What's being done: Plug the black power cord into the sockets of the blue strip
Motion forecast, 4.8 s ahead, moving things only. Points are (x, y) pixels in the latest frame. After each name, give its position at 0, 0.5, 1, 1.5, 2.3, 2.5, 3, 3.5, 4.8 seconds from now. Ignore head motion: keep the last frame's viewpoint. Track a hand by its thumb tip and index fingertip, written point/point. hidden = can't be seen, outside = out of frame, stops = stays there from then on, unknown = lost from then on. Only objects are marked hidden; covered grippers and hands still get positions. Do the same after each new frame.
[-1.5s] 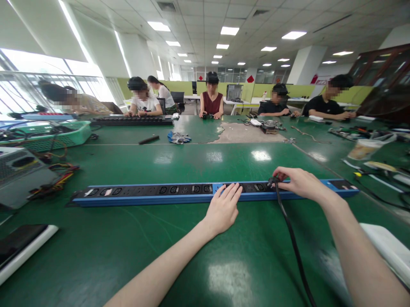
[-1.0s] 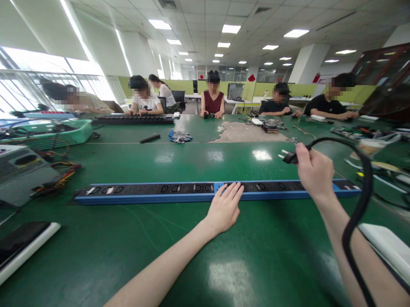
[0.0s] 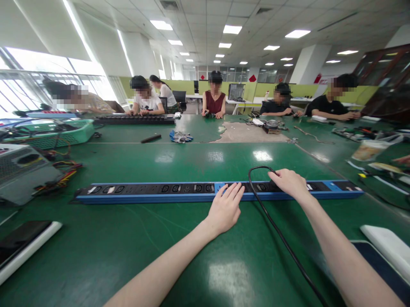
black power cord with plug: (268, 216) (266, 216) (265, 215) (266, 215) (267, 217) (267, 217) (265, 215) (265, 214) (282, 227)
right hand: (270, 173)/(275, 182) (268, 173)/(272, 181) (265, 174)/(270, 181) (267, 174)/(271, 181) (268, 173)/(273, 180) (267, 173)/(271, 181) (267, 173)/(270, 180) (267, 181)/(277, 183) (301, 175)/(296, 175)

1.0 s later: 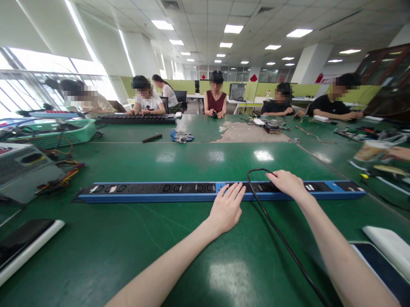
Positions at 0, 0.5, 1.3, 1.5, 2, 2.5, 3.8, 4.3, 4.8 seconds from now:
black power cord with plug: (266, 216) (267, 215) (269, 218) (268, 218) (267, 215) (266, 215) (284, 228) (359, 232) (348, 221)
right hand: (267, 174)/(271, 181) (268, 174)/(273, 182) (269, 174)/(275, 181) (269, 174)/(273, 181) (268, 173)/(271, 181) (268, 181)/(278, 184) (303, 175)/(298, 176) (308, 184)/(302, 180) (304, 187)/(301, 181)

